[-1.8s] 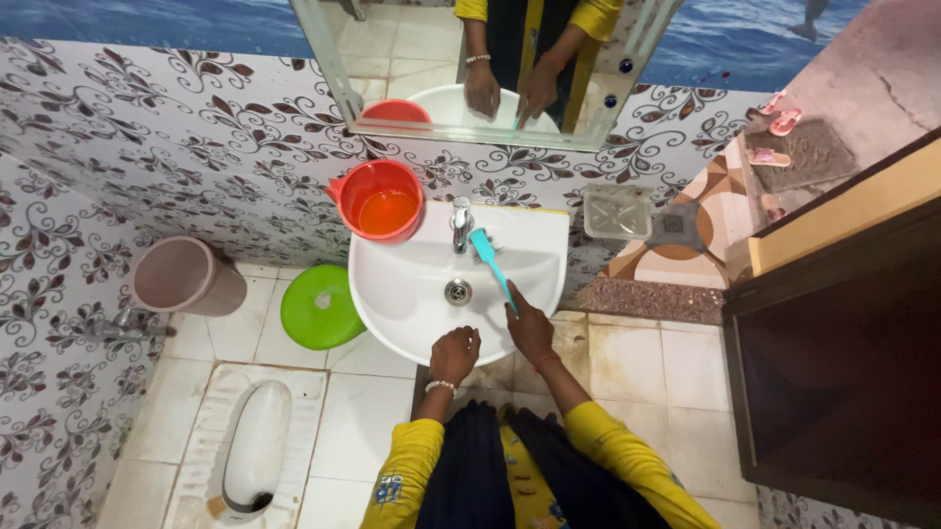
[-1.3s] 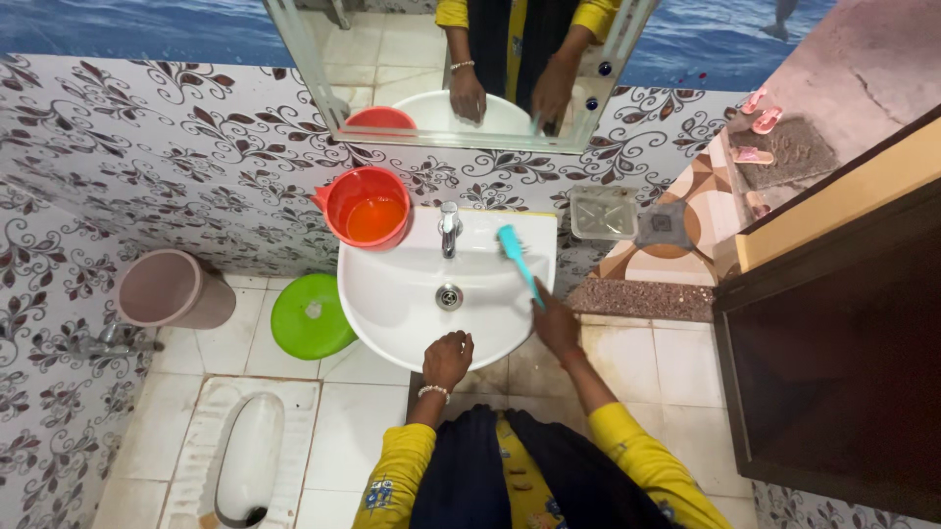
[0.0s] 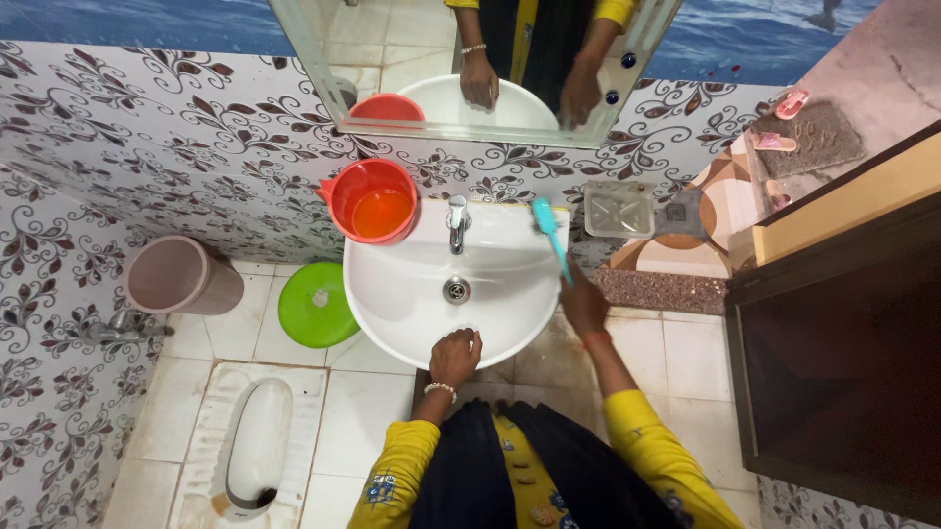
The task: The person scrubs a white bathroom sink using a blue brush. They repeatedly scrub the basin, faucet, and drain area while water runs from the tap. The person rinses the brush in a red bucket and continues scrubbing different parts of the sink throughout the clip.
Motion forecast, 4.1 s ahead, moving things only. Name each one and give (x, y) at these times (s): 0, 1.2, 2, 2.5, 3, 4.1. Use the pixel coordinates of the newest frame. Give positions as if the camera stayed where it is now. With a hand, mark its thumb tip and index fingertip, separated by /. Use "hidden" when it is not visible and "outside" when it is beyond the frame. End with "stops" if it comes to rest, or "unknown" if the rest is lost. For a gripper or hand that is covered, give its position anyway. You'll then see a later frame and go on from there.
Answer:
turquoise scrub brush: (556, 241) (527, 238) (557, 252) (561, 260) (507, 266) (581, 263)
right hand: (562, 278)/(568, 254) (536, 275)/(539, 248) (559, 291)/(565, 266) (563, 300)/(571, 275) (517, 309)/(522, 281) (579, 302)/(590, 274)

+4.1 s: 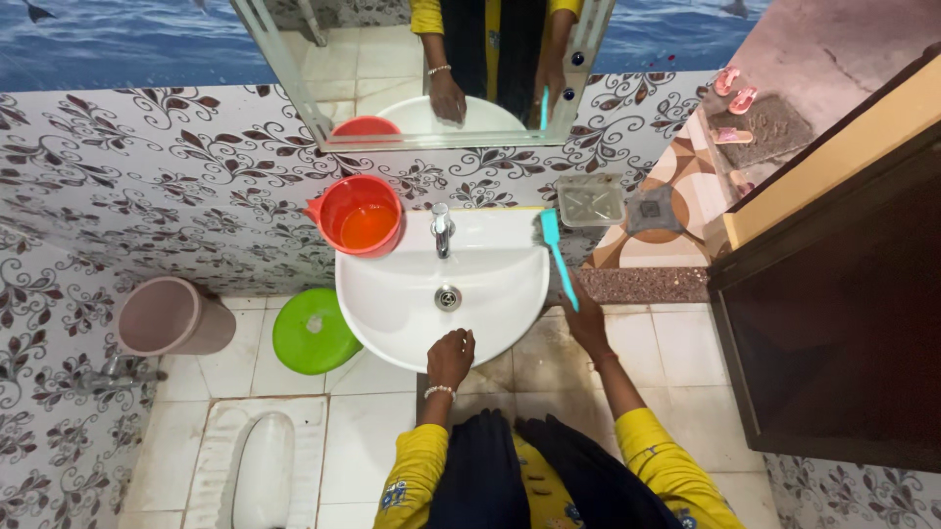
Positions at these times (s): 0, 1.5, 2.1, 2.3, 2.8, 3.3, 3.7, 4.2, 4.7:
turquoise scrub brush: (559, 257) (525, 268) (479, 265) (540, 265) (481, 266) (518, 259) (528, 264) (491, 237) (539, 237)
right hand: (561, 293)/(568, 267) (535, 304)/(538, 282) (495, 300)/(496, 280) (549, 302)/(552, 281) (495, 301)/(495, 280) (531, 295)/(531, 274) (540, 294)/(543, 277) (504, 268)/(504, 250) (549, 270)/(551, 252)

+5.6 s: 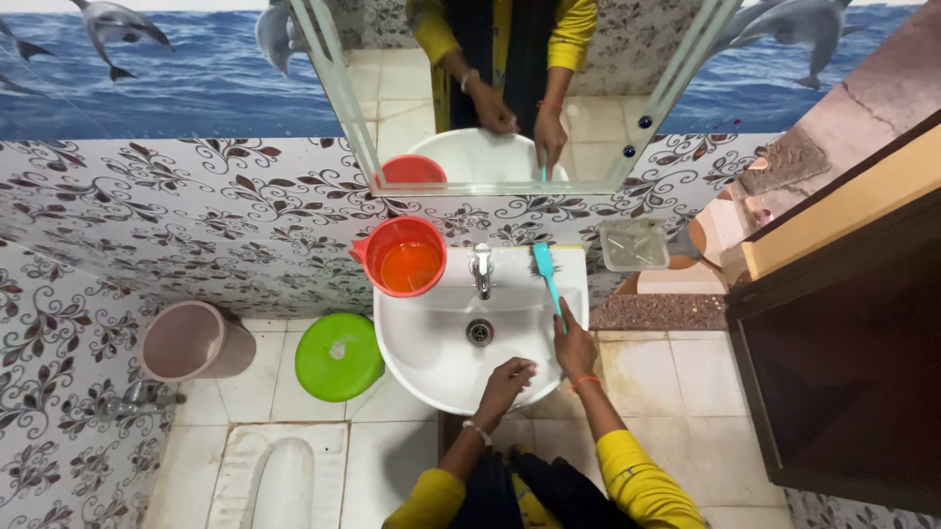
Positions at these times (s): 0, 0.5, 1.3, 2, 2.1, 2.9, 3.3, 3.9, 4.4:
turquoise scrub brush: (551, 285) (540, 284) (516, 279) (522, 282) (537, 276) (521, 286) (594, 287) (586, 276) (514, 301)
left hand: (532, 367)/(536, 368) outside outside (526, 386)/(528, 377) (491, 376)/(485, 376) (481, 379)/(473, 386) (478, 377)/(470, 385) stops
right hand: (556, 321)/(562, 301) (548, 319)/(550, 298) (529, 312)/(531, 290) (538, 313)/(537, 292) (549, 308)/(551, 289) (530, 322)/(536, 301) (593, 321)/(599, 304) (594, 311)/(597, 285) (532, 339)/(531, 316)

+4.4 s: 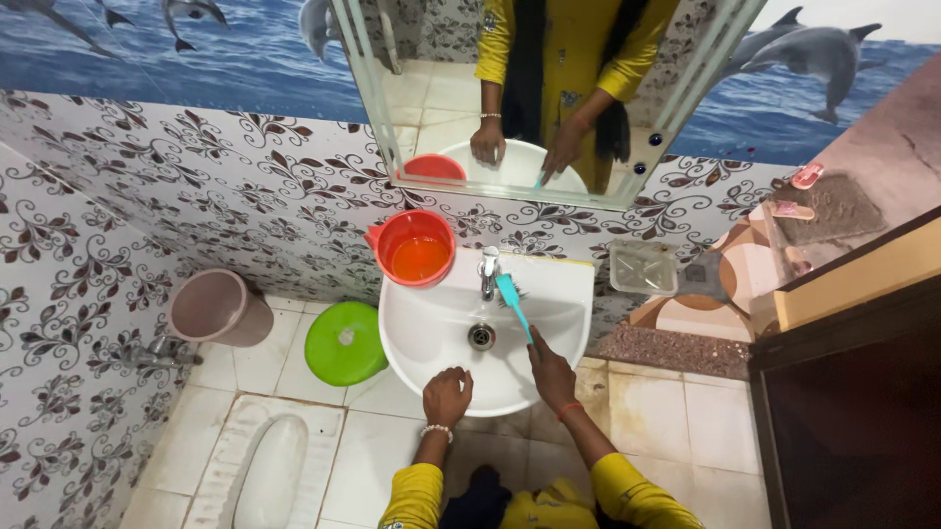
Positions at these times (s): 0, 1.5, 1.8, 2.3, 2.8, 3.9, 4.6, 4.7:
turquoise scrub brush: (518, 310) (515, 302) (588, 306) (535, 312) (418, 239) (531, 271) (533, 302) (577, 306)
left hand: (468, 373)/(463, 382) (452, 365)/(447, 368) (450, 364)/(444, 368) (443, 359)/(440, 363) (432, 352)/(430, 357) (434, 357)/(432, 361) (472, 380)/(465, 385) (472, 380)/(465, 385)
right hand: (529, 350)/(532, 328) (515, 338)/(523, 317) (580, 339)/(591, 319) (531, 343)/(543, 323) (448, 262)/(439, 242) (542, 312)/(553, 283) (532, 341)/(545, 317) (567, 342)/(581, 321)

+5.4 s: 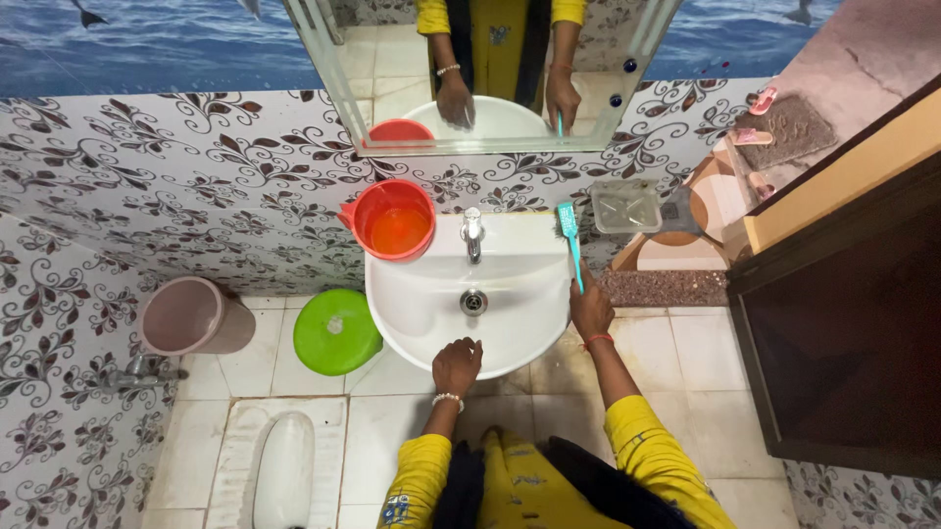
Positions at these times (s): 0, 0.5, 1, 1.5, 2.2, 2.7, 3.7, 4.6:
turquoise scrub brush: (573, 245) (530, 253) (523, 258) (571, 259) (537, 275) (583, 255) (509, 250) (524, 253)
left hand: (478, 341)/(470, 350) (482, 344)/(475, 350) (495, 346)/(487, 356) (495, 343)/(488, 353) (500, 342)/(490, 352) (493, 344)/(486, 353) (492, 343)/(485, 350) (523, 342)/(514, 352)
right hand: (571, 281)/(580, 257) (536, 290)/(542, 265) (531, 295)/(537, 270) (576, 296)/(581, 272) (550, 313)/(552, 291) (588, 289)/(593, 265) (524, 287)/(527, 264) (532, 289)/(537, 266)

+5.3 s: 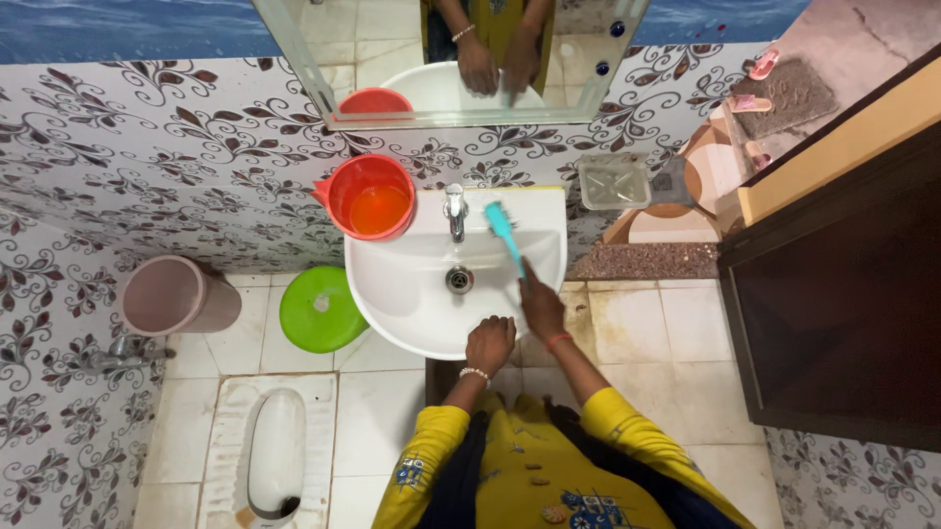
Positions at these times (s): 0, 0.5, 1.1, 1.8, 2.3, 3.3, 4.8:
turquoise scrub brush: (510, 244) (499, 252) (525, 254) (526, 221) (565, 219) (526, 228) (523, 251)
right hand: (520, 284)/(524, 260) (511, 292)/(515, 267) (532, 296)/(538, 271) (533, 257)/(538, 234) (570, 254)/(573, 233) (532, 265)/(537, 242) (532, 292)/(537, 268)

